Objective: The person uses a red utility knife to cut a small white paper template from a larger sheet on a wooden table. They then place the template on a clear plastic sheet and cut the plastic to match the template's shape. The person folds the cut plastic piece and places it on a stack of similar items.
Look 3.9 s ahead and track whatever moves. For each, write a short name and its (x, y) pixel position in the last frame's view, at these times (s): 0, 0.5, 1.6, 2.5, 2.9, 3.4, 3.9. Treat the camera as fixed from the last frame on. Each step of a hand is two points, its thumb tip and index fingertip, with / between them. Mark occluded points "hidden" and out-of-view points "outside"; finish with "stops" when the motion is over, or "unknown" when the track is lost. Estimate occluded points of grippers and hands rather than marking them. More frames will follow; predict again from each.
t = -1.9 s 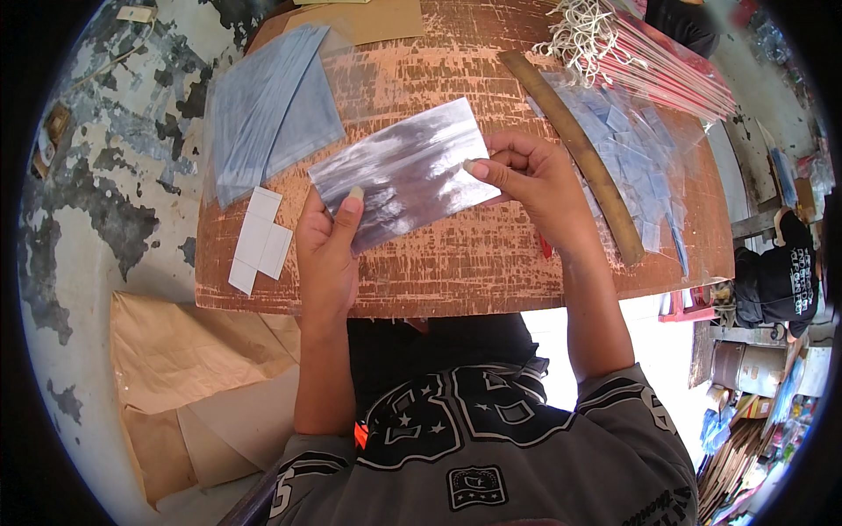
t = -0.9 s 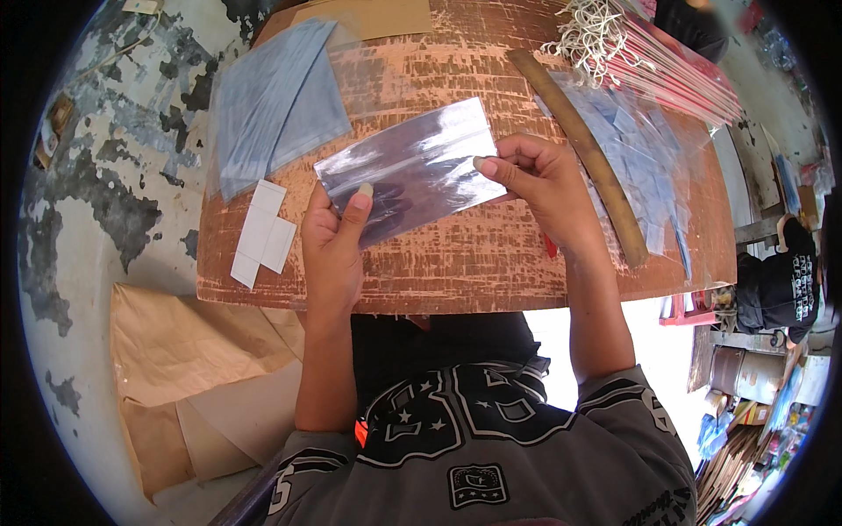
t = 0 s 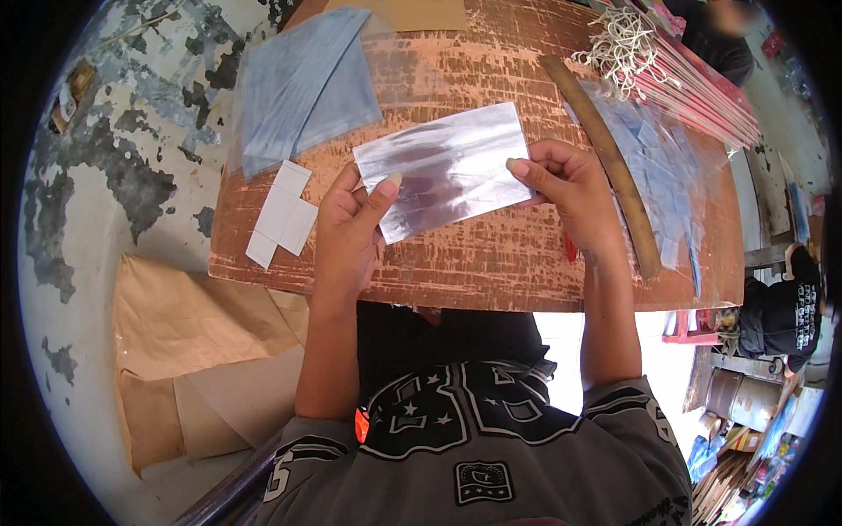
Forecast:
stack of rectangular clear plastic sheets: (443, 171) (448, 174) (436, 250) (452, 241) (457, 239) (453, 238) (442, 241)
single clear plastic sheet: hidden hidden hidden hidden hidden (478, 201) (474, 163)
left hand: (392, 176)/(393, 155) (368, 177)/(369, 169) (433, 227)/(438, 217) (448, 212)/(452, 207) (444, 211)/(445, 207) (434, 204)/(440, 200) (422, 210)/(429, 203)
right hand: (517, 165)/(515, 169) (516, 170)/(513, 170) (482, 227)/(479, 223) (498, 207)/(501, 206) (502, 204)/(503, 202) (506, 187)/(511, 189) (498, 178)/(502, 176)

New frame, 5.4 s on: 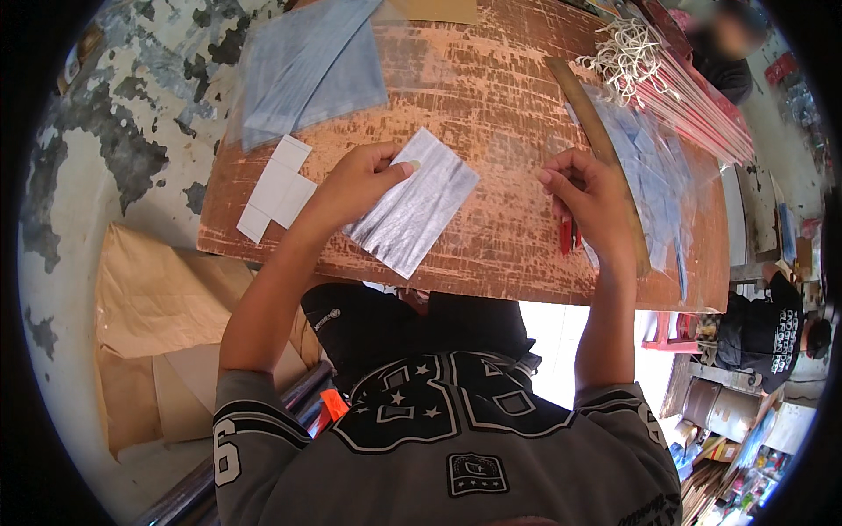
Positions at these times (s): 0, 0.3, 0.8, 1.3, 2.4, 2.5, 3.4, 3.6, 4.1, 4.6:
stack of rectangular clear plastic sheets: (412, 203) (419, 205) (440, 189) stops
single clear plastic sheet: (507, 174) (500, 170) (493, 191) (487, 219) (464, 280) (462, 282) (454, 344) (426, 345) (389, 89) (426, 88)
left hand: (415, 169)/(414, 169) (408, 166)/(398, 153) (466, 200)/(468, 179) (475, 200)/(469, 209) (474, 247)/(464, 251) (474, 251)/(465, 255) (471, 315)/(450, 312) (451, 307)/(432, 305) (395, 127)/(401, 123) (454, 147)/(455, 138)
right hand: (543, 175)/(546, 179) (537, 174)/(540, 175) (537, 166)/(535, 167) (546, 168)/(543, 168) (526, 245)/(522, 241) (528, 252)/(525, 245) (529, 318)/(535, 314) (549, 308)/(551, 302) (649, 177)/(657, 155) (504, 192)/(501, 189)

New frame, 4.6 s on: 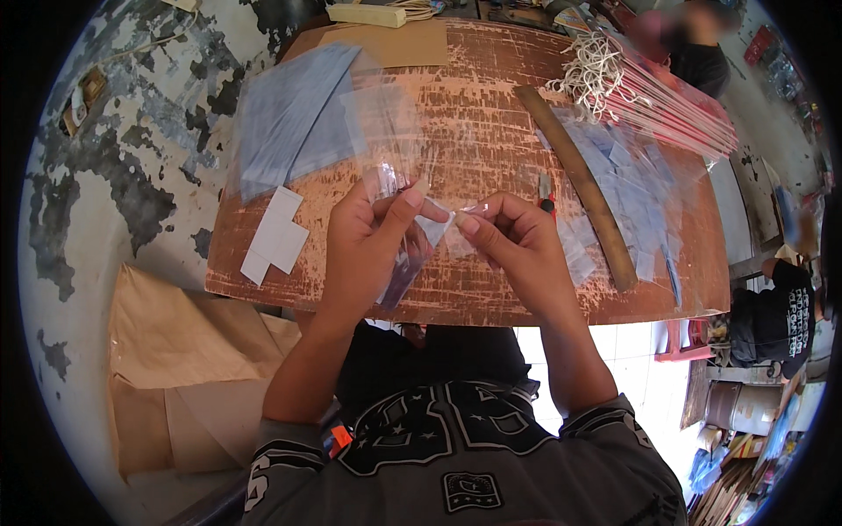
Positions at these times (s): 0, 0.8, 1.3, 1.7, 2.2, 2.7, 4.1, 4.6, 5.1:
single clear plastic sheet: (387, 139) (433, 145) (414, 147) (314, 133) (422, 255) (421, 257) (397, 247) (388, 248) (388, 250)
left hand: (414, 190)/(419, 181) (432, 198)/(434, 208) (438, 201)/(435, 210) (356, 171)/(363, 179) (410, 243)/(408, 241) (371, 282)/(367, 288) unknown
right hand: (467, 225)/(466, 223) (451, 257)/(454, 265) (454, 254)/(445, 266) (520, 282)/(513, 280) (532, 233)/(539, 193) (486, 229)/(486, 232) (421, 206)/(427, 211) (428, 194)/(434, 199) (428, 192)/(433, 203)

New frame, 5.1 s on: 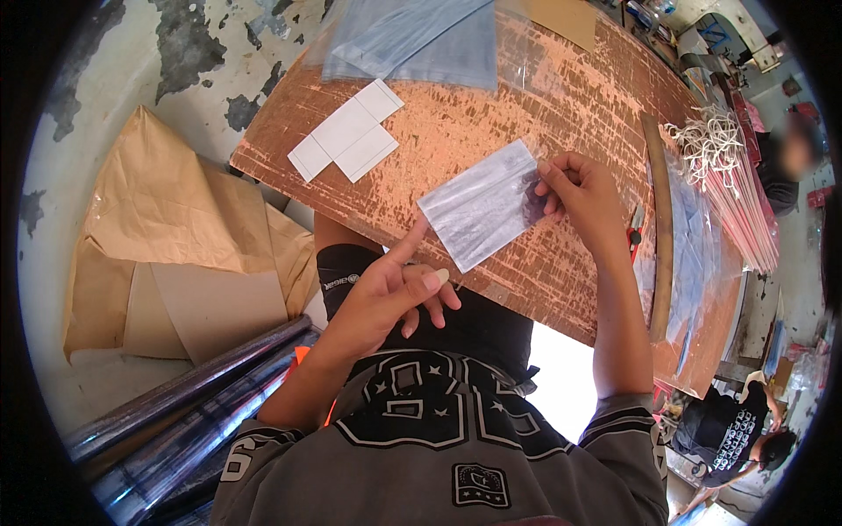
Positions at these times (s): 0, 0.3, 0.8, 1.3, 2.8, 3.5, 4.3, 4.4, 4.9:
small clear plastic offcut: hidden hidden hidden hidden hidden (712, 232) (607, 267) (566, 265) (550, 251)
right hand: (544, 167)/(542, 179) (542, 168)/(541, 180) (550, 169)/(552, 163) (545, 175)/(543, 170) (685, 252)/(697, 241) (704, 222)/(710, 217) (610, 301)/(629, 296) (572, 302)/(593, 296) (557, 297)/(575, 276)

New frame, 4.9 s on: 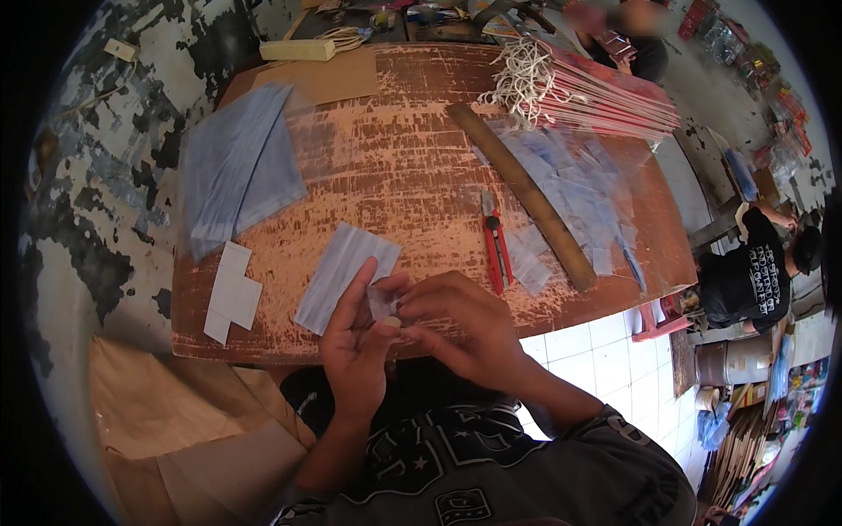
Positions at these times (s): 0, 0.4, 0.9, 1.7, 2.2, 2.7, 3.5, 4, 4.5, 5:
small clear plastic offcut: (383, 304) (389, 306) (399, 301) (412, 308) (408, 307) (409, 309) (395, 311) (394, 313) (399, 302) (410, 281)
left hand: (393, 318)/(370, 264) (402, 322)/(385, 272) (412, 317)/(380, 266) (423, 326)/(399, 277) (425, 333)/(395, 284) (425, 332)/(395, 285) (393, 326)/(380, 300) (395, 329)/(386, 326) (400, 326)/(396, 323) (411, 313)/(404, 305)
right hand: (414, 334)/(410, 311) (421, 330)/(416, 313) (426, 308)/(414, 295) (417, 300)/(409, 290) (419, 299)/(407, 292) (420, 299)/(404, 295) (410, 311)/(393, 304) (409, 314)/(396, 305) (416, 309)/(403, 298) (424, 290)/(417, 275)

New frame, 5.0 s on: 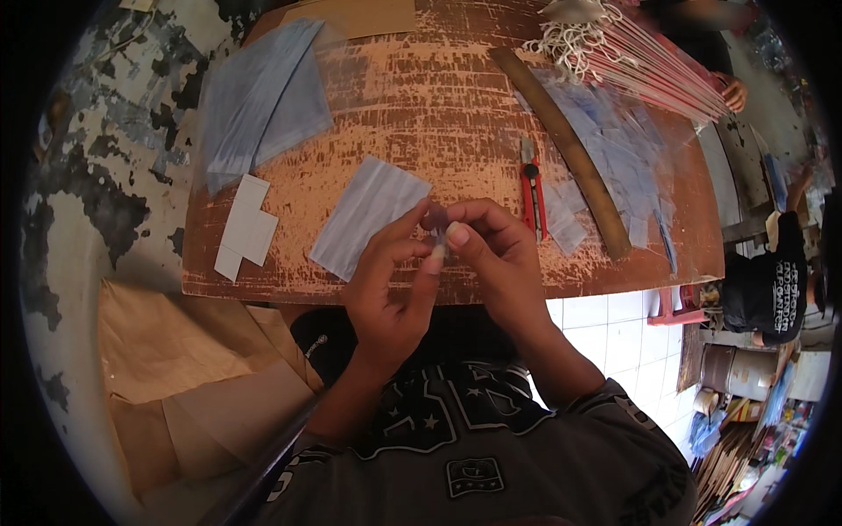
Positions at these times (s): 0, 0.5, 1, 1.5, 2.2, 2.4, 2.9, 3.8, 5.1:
small clear plastic offcut: (435, 224) (437, 224) (435, 227) (433, 225) (436, 227) (440, 228) (431, 223) (437, 239) (442, 249)
left hand: (434, 259)/(427, 249) (441, 256)/(431, 241) (437, 259)/(426, 241) (437, 258)/(424, 235) (439, 258)/(430, 236) (442, 257)/(433, 237) (441, 257)/(431, 237) (445, 263)/(422, 208) (444, 269)/(438, 226)
right hand: (450, 234)/(443, 218) (451, 234)/(442, 226) (450, 233)/(440, 232) (448, 236)/(438, 230) (453, 236)/(441, 232) (454, 235)/(443, 231) (450, 241)/(440, 227) (456, 229)/(440, 231) (450, 255)/(447, 242)

